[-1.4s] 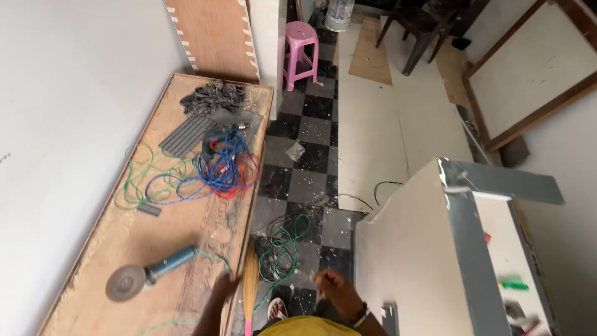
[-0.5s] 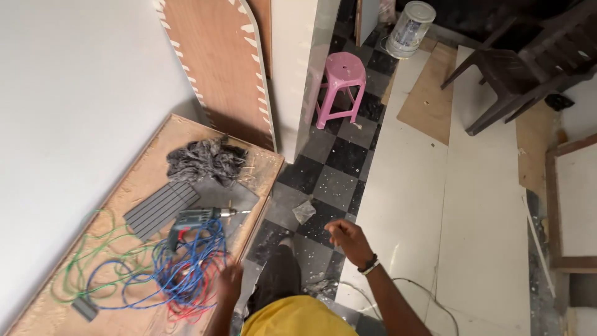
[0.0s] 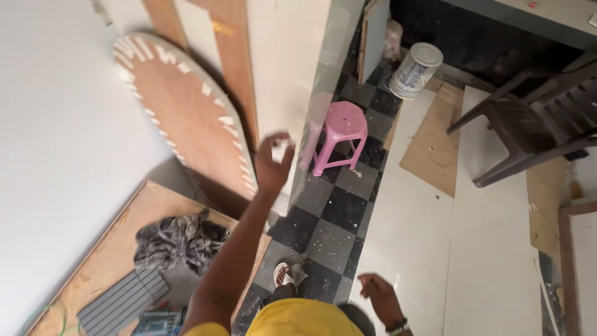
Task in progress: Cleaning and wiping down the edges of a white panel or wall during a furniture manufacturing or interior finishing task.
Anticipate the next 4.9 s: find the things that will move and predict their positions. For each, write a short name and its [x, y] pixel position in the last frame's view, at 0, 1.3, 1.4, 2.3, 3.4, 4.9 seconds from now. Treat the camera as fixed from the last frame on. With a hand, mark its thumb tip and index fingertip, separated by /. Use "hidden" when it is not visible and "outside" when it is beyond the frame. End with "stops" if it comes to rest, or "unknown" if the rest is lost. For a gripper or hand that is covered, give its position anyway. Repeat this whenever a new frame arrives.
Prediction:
crumpled wad of masking tape: hidden [312, 52] [311, 55] [331, 119] [370, 121] [359, 118]
left hand: [293, 148]/[287, 141] [326, 63]/[321, 60] [331, 65]/[326, 63] [305, 159]/[300, 164] [339, 88]/[313, 83] [317, 103]/[309, 98]
right hand: [365, 282]/[359, 283] [325, 50]/[313, 63] [320, 58]/[320, 69] [335, 115]/[328, 118] [365, 108]/[371, 118] [360, 115]/[358, 117]

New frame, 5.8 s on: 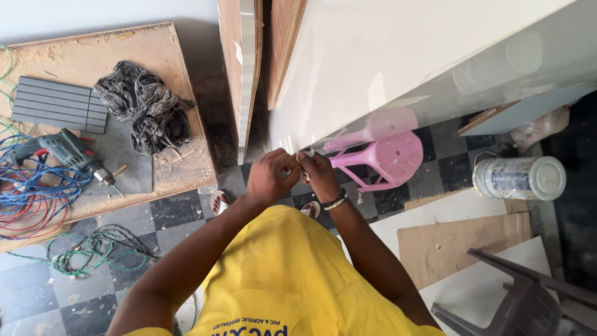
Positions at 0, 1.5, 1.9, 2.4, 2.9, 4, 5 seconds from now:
crumpled wad of masking tape: [306, 175] [319, 186] [299, 195] [308, 194] [323, 177] [338, 155] [333, 158]
left hand: [297, 169]/[292, 170] [316, 149]/[303, 135] [316, 142]/[306, 136] [314, 140]/[308, 134] [320, 141]/[307, 127] [309, 132]/[304, 128] [315, 144]/[311, 141]
right hand: [302, 154]/[295, 161] [318, 188]/[314, 191] [300, 211]/[297, 209] [307, 206]/[304, 205] [315, 186]/[320, 179] [337, 159]/[338, 147] [331, 144]/[322, 144]

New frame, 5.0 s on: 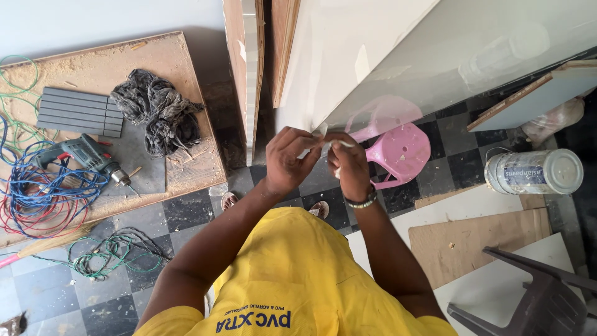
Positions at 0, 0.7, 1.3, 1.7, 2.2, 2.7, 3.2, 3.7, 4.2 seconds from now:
crumpled wad of masking tape: [339, 159] [323, 192] [333, 184] [337, 160] [337, 179] [334, 186] [350, 185] [351, 188] [351, 192]
left hand: [321, 144]/[317, 141] [323, 145]/[313, 129] [323, 149]/[318, 143] [339, 182]/[338, 174] [335, 188]/[329, 189] [329, 189]/[324, 194] [320, 175]/[315, 190] [358, 119]/[342, 68] [380, 94]/[363, 45]
right hand: [337, 144]/[328, 145] [322, 185]/[319, 176] [333, 177]/[329, 164] [343, 160]/[335, 155] [340, 177]/[331, 170] [327, 186]/[326, 182] [354, 169]/[355, 166] [343, 176]/[350, 170] [345, 177]/[348, 176]

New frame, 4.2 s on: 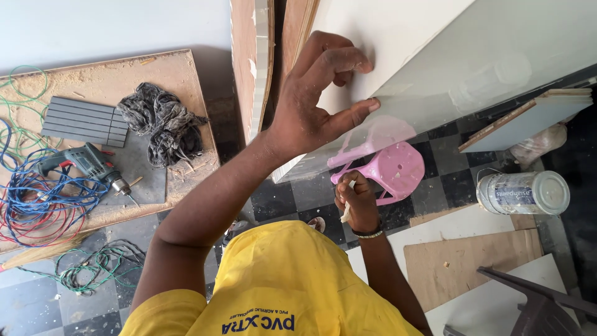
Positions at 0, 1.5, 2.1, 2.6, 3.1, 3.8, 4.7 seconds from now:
crumpled wad of masking tape: [348, 202] [338, 194] [395, 167] [353, 196] [353, 189] [411, 162] hidden
short masking tape strip: [381, 69] [390, 65] [396, 99] hidden hidden hidden hidden
left hand: [380, 110]/[366, 65] [386, 81]/[383, 54] [402, 133]/[385, 130] [390, 158]/[359, 161] outside outside [511, 156]/[509, 135]
right hand: [342, 186]/[346, 185] [334, 180]/[336, 179] [429, 145]/[384, 131] [363, 162]/[360, 164] [354, 185]/[355, 158] [442, 134]/[412, 134] outside

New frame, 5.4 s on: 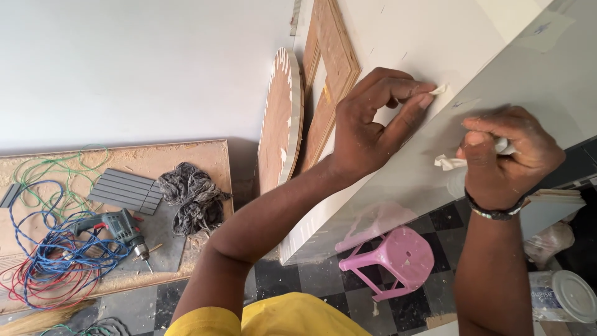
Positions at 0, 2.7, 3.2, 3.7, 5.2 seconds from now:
crumpled wad of masking tape: [471, 156] [361, 175] [398, 200] [440, 229] [411, 214]
long masking tape strip: [508, 17] hidden hidden hidden outside
left hand: [427, 103]/[425, 95] [288, 73]/[261, 51] unknown
right hand: [469, 132]/[473, 122] [342, 164]/[361, 169] unknown

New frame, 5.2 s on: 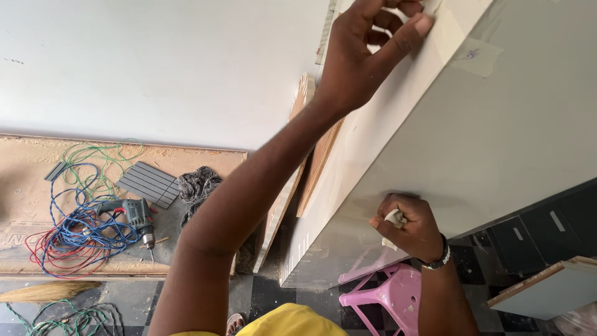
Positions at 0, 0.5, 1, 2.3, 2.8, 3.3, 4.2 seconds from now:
crumpled wad of masking tape: [394, 222] [416, 202] hidden [555, 154] [561, 113] [555, 81] [518, 139]
long masking tape strip: [438, 19] [430, 18] [431, 106] hidden hidden hidden hidden
left hand: [419, 21]/[417, 9] [414, 20]/[406, 28] [421, 114]/[403, 111] [501, 47]/outside outside outside/[410, 2] unknown
right hand: [373, 222]/[385, 222] [395, 196]/[407, 196] [437, 95]/[436, 62] outside/[588, 164] [581, 123]/[579, 108] [512, 79]/[554, 68] [562, 151]/[519, 131]

